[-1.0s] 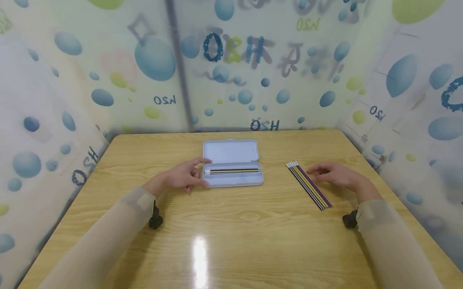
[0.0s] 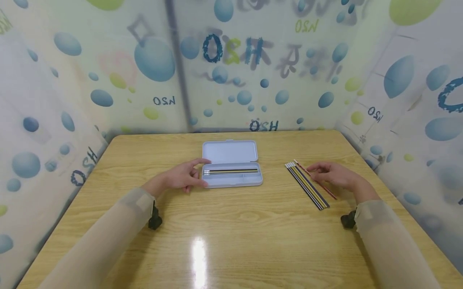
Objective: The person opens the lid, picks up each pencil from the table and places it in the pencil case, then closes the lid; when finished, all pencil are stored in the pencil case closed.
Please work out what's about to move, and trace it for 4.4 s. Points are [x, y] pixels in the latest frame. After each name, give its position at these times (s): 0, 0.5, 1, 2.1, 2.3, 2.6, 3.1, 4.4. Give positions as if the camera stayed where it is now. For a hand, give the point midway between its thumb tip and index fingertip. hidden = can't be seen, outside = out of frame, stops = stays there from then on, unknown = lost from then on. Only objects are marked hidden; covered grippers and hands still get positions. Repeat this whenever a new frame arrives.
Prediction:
red pencil: [316, 180] [316, 178] [314, 175] [293, 160] [285, 161] [271, 162] [246, 164] [231, 169]
right hand: [306, 174] [306, 174] [306, 172] [288, 162] [279, 162] [264, 163] [242, 165] [227, 166]

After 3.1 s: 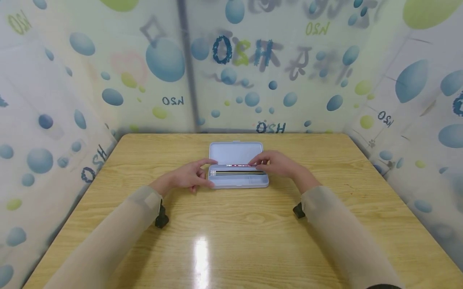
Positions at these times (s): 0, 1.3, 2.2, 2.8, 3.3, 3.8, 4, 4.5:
red pencil: [252, 165] [237, 170] stops
right hand: [249, 167] [234, 167] [276, 168] [304, 171] [312, 179] stops

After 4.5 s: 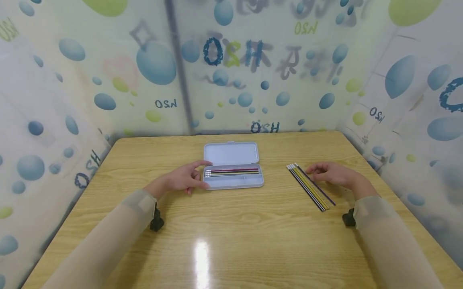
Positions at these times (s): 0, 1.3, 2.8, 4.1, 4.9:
dark blue pencil: [315, 185] [318, 177] [266, 163] [231, 169] [232, 169]
right hand: [305, 175] [308, 173] [264, 164] [234, 171] [284, 175]

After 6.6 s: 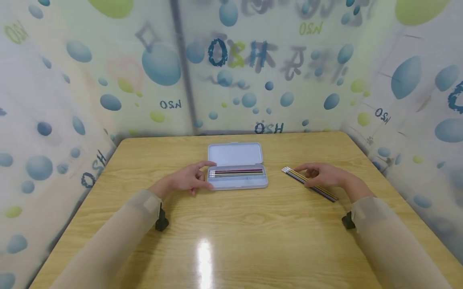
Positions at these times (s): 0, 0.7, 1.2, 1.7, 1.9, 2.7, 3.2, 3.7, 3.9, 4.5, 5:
yellow pencil: [313, 183] [313, 182] [313, 178] [312, 177] [311, 176] [300, 165] [285, 164] [258, 166] [250, 168] [237, 169] [235, 170]
right hand: [295, 177] [304, 177] [304, 176] [304, 175] [304, 174] [295, 165] [278, 166] [257, 168] [250, 169] [236, 169] [237, 168]

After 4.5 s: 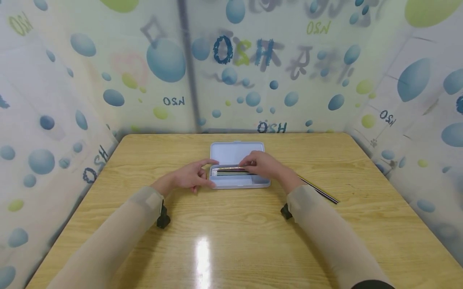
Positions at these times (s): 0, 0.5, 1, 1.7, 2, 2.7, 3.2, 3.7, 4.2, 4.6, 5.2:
yellow pencil: [313, 185] [313, 185] [313, 185] [313, 185] [313, 185] [312, 181] [311, 179] [312, 179] [317, 175] [313, 166] [288, 161]
right hand: [238, 168] [239, 168] [258, 166] [305, 179] [307, 180] [305, 178] [305, 178] [308, 179] [312, 175] [309, 166] [287, 162]

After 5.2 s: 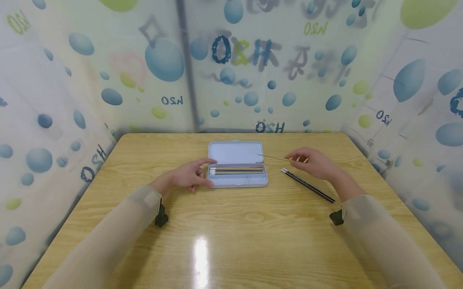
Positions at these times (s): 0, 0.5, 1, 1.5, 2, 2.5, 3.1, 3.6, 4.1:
yellow pencil: [286, 160] [264, 162] [245, 167] [238, 169] stops
right hand: [284, 161] [263, 164] [247, 167] [237, 169] [240, 169] [260, 170] [290, 173] [302, 179] [301, 180]

